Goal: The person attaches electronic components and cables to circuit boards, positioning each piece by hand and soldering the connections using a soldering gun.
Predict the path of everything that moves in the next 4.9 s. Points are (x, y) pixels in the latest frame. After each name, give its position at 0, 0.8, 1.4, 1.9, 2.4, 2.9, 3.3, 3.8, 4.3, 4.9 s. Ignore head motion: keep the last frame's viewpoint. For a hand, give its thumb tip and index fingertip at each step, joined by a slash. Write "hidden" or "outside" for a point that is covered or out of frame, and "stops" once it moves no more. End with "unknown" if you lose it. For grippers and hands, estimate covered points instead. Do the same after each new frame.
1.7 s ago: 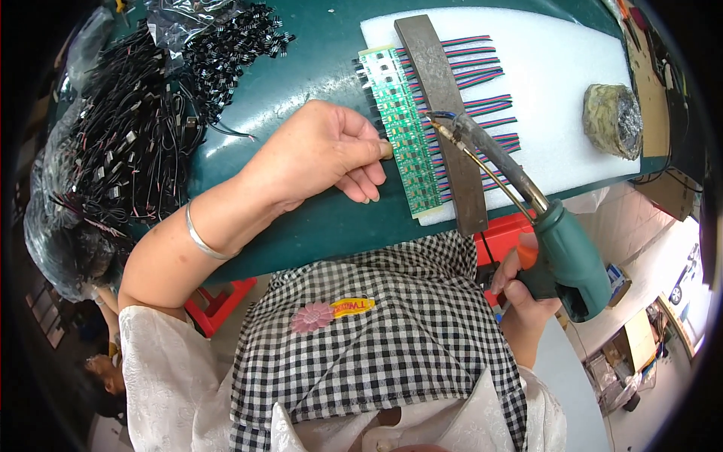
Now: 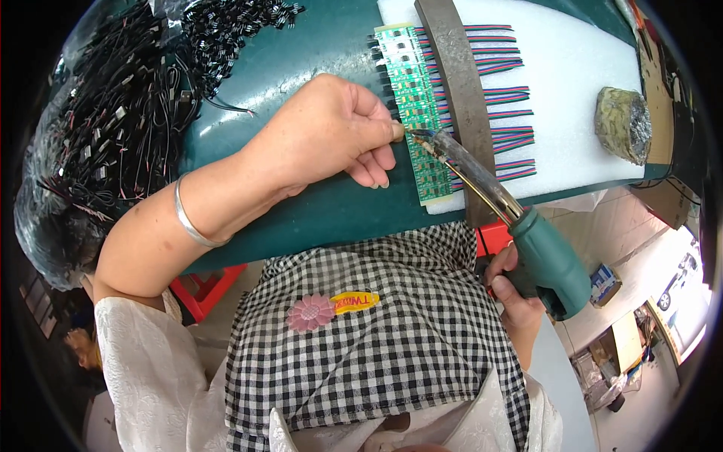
green soldering gun: (533, 235) (542, 229) (560, 235) (655, 251) (660, 260) (634, 222) (619, 211) (579, 166) (548, 177) (564, 196)
small black electronic component: hidden hidden hidden hidden hidden hidden (290, 24) (361, 96) (461, 235) (404, 144)
right hand: (492, 282)/(510, 257) (501, 277)/(512, 243) (519, 286)/(532, 235) (623, 278)/(630, 231) (634, 284)/(640, 248) (584, 277)/(599, 213) (569, 272)/(580, 205) (499, 240)/(535, 173) (468, 231)/(501, 180) (492, 243)/(529, 187)

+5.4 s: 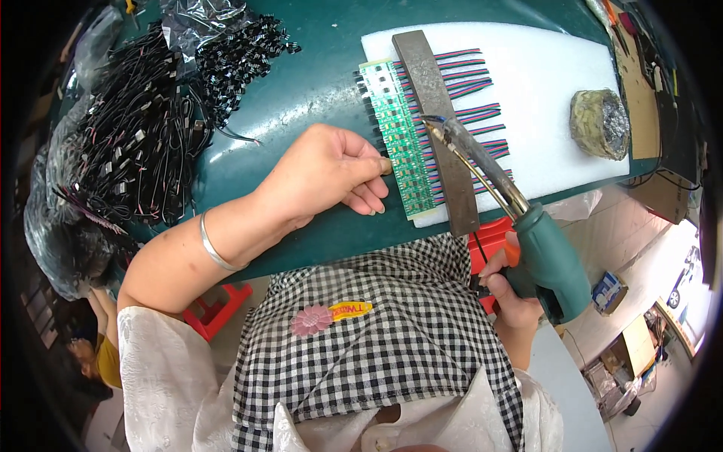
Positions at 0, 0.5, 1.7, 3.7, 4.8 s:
green soldering gun: (538, 233) (525, 240) (521, 241) (541, 246) (559, 231)
left hand: (390, 162)/(386, 177) (391, 160)/(384, 178) (391, 161)/(385, 177) (395, 158)/(387, 176) (301, 48)/(295, 38)
right hand: (486, 277)/(511, 230) (486, 290)/(499, 252) (480, 290)/(498, 260) (495, 296)/(515, 249) (513, 287)/(532, 232)

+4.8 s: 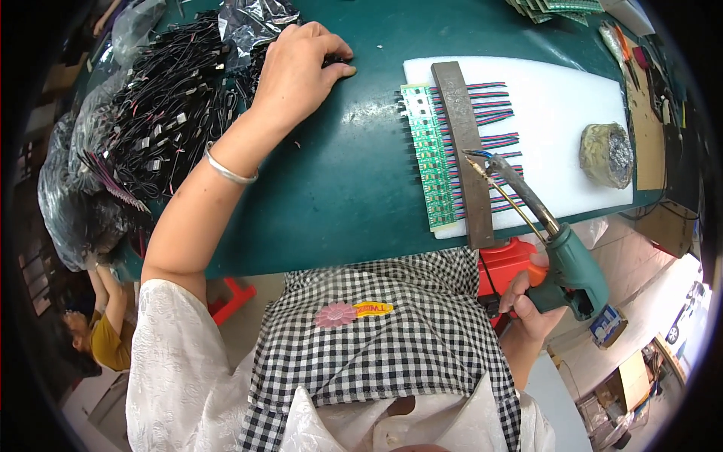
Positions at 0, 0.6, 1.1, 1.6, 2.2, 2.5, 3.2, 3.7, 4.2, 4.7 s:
green soldering gun: (565, 251) (558, 222) (541, 201) (532, 211) (551, 263) (538, 267) (532, 270) (532, 266) (532, 272) (530, 276)
small black electronic component: (350, 63) hidden hidden (437, 236) (423, 190) stops
left hand: (349, 63)/(345, 53) (437, 227)/(441, 212) (465, 284)/(473, 269) (424, 233)/(423, 235) (423, 187)/(415, 201) stops
right hand: (521, 300)/(540, 252) (494, 277)/(518, 224) (472, 272)/(503, 211) (466, 264)/(499, 211) (499, 305)/(522, 259) (497, 314)/(516, 269) (492, 314)/(505, 279) (494, 311)/(509, 277) (491, 312)/(509, 292) (490, 313)/(499, 297)

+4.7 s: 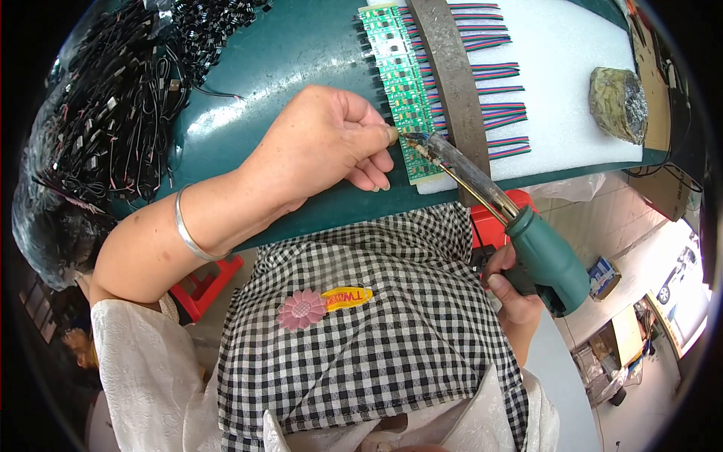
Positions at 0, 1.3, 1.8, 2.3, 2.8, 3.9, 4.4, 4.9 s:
green soldering gun: (533, 235) (566, 228) (580, 220) (575, 206) (566, 188) (531, 180) (567, 214) (543, 239)
small black electronic component: hidden hidden hidden (271, 7) (457, 253) (450, 242) (402, 157) (399, 146)
left hand: (399, 131)/(390, 146) (398, 128)/(389, 143) (382, 115)/(377, 123) (266, 9)/(259, 3) (443, 251)/(434, 234) (439, 250)/(441, 242) (403, 153)/(392, 169) (400, 141)/(387, 159)
right hand: (488, 278)/(498, 259) (521, 284)/(534, 226) (530, 275)/(548, 216) (525, 267)/(539, 204) (461, 254)/(508, 175) (454, 240)/(487, 179) (497, 258)/(531, 208) (492, 290)/(514, 235)

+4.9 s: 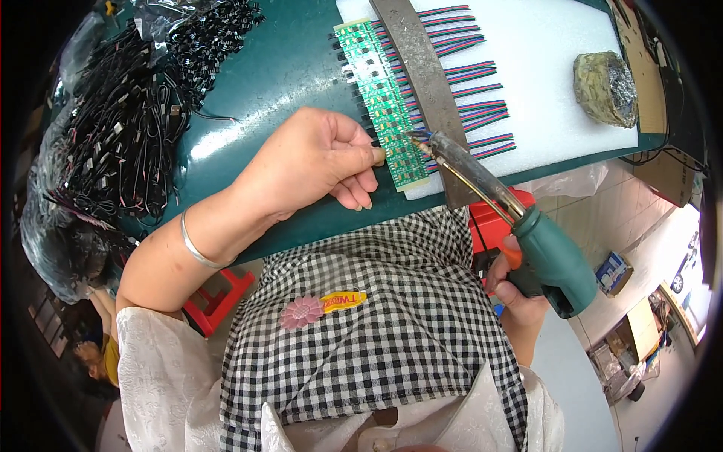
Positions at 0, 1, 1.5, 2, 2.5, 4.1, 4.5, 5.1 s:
green soldering gun: (539, 235) (526, 235) (529, 242) (533, 233) (530, 240) (540, 230) (554, 228) (654, 226)
right hand: (491, 291)/(509, 234) (488, 282)/(497, 256) (492, 285)/(501, 258) (490, 279)/(498, 251) (495, 285)/(503, 252) (500, 286)/(506, 236) (512, 283)/(521, 230) (623, 250)/(626, 203)

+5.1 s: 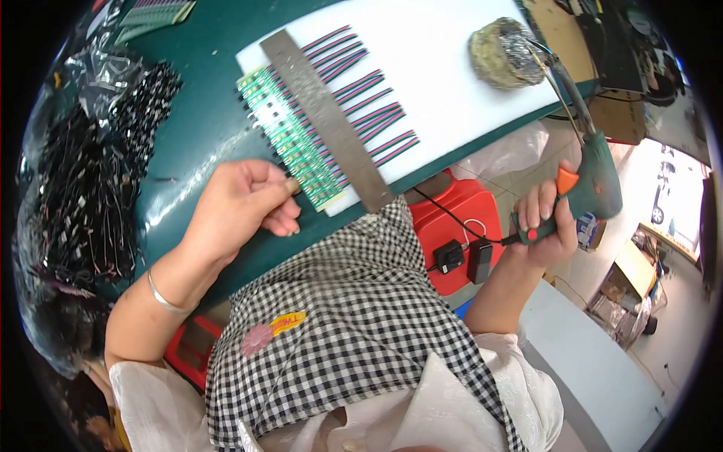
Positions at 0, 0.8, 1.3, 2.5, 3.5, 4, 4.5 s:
green soldering gun: (594, 167) (643, 184) (540, 134) (436, 169) (468, 180) (480, 211) (470, 221)
small black electronic component: hidden hidden (174, 110) (361, 235) (307, 192) stops
left hand: (294, 183)/(292, 198) (207, 132)/(205, 128) (173, 115)/(166, 112) (347, 236)/(361, 232) (303, 192)/(307, 204) (308, 189)/(307, 205) (309, 188)/(307, 205)
right hand: (567, 202)/(559, 156) (592, 208)/(607, 174) (485, 207)/(503, 150) (365, 239)/(371, 183) (408, 237)/(422, 188) (441, 273)/(446, 217) (441, 279)/(444, 235)

